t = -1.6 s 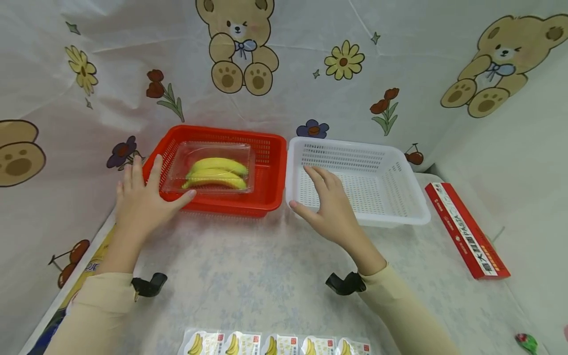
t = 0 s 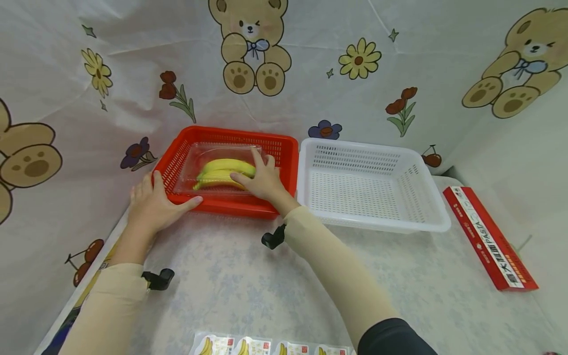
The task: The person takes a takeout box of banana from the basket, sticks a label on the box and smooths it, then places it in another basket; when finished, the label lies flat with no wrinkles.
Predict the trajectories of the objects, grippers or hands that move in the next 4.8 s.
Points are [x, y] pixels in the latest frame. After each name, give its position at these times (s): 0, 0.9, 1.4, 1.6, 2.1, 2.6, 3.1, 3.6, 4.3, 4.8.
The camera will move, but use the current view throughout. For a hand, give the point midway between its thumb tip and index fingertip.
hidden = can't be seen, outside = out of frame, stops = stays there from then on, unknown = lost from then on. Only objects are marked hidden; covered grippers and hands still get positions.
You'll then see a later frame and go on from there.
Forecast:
clear plastic takeout box of bananas: [220, 170] [220, 169] [220, 170] [220, 170] [220, 169] [223, 161] [225, 156] [237, 152] [262, 157] [275, 161]
right hand: [244, 159] [247, 161] [246, 161] [246, 160] [248, 159] [252, 151] [260, 143] [276, 140] [304, 148] [320, 154]

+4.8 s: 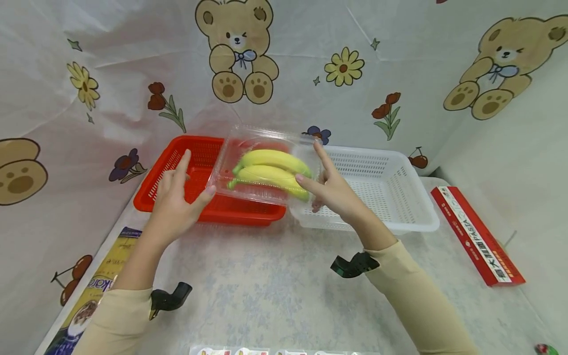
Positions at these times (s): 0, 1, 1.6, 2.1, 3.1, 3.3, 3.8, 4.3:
clear plastic takeout box of bananas: [265, 167] [279, 192] [285, 219] [292, 246] [319, 273] [327, 275] [346, 271] [356, 270]
left hand: [203, 169] [243, 189] [249, 219] [255, 247] [284, 276] [294, 277] [314, 272] [324, 268]
right hand: [309, 158] [326, 187] [334, 220] [344, 247] [372, 277] [379, 279] [397, 276] [405, 273]

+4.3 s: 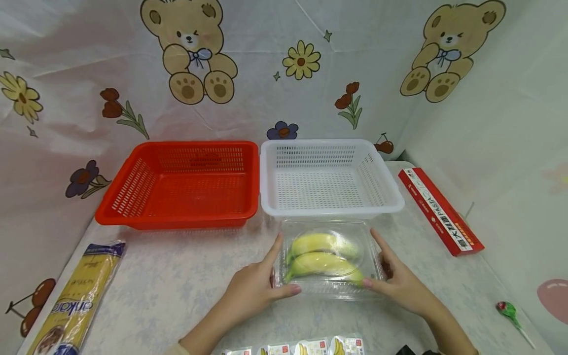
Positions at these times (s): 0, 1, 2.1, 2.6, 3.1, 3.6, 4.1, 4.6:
left hand: [295, 260] [322, 295] [339, 351] stops
right hand: [373, 255] [375, 285] [354, 351] [351, 350] stops

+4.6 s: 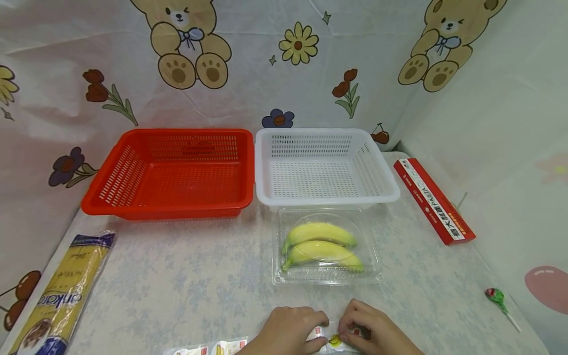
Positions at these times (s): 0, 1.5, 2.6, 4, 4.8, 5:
white banana label sticker: [342, 339] [340, 294] [329, 231] stops
left hand: [332, 338] [335, 298] [319, 234] [316, 235] [316, 237] [310, 235]
right hand: [344, 339] [354, 297] [338, 236] [343, 238] [345, 239] [354, 231]

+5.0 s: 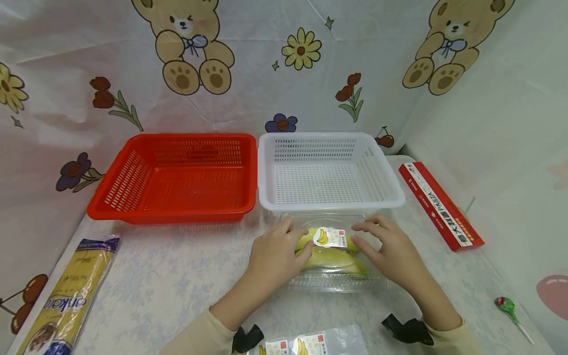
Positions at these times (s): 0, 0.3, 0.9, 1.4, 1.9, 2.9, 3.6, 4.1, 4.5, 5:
clear plastic takeout box of bananas: [329, 252] [329, 252] [329, 252] [329, 253] [322, 265] [314, 237] [324, 171] [326, 165] [325, 170] [322, 175]
white banana label sticker: [330, 238] [330, 238] [330, 238] [330, 238] [323, 250] [315, 220] [324, 151] [327, 147] [326, 154] [324, 161]
left hand: [313, 241] [298, 242] [301, 247] [299, 248] [286, 259] [264, 230] [284, 158] [296, 148] [301, 152] [301, 158]
right hand: [358, 237] [380, 213] [392, 187] stops

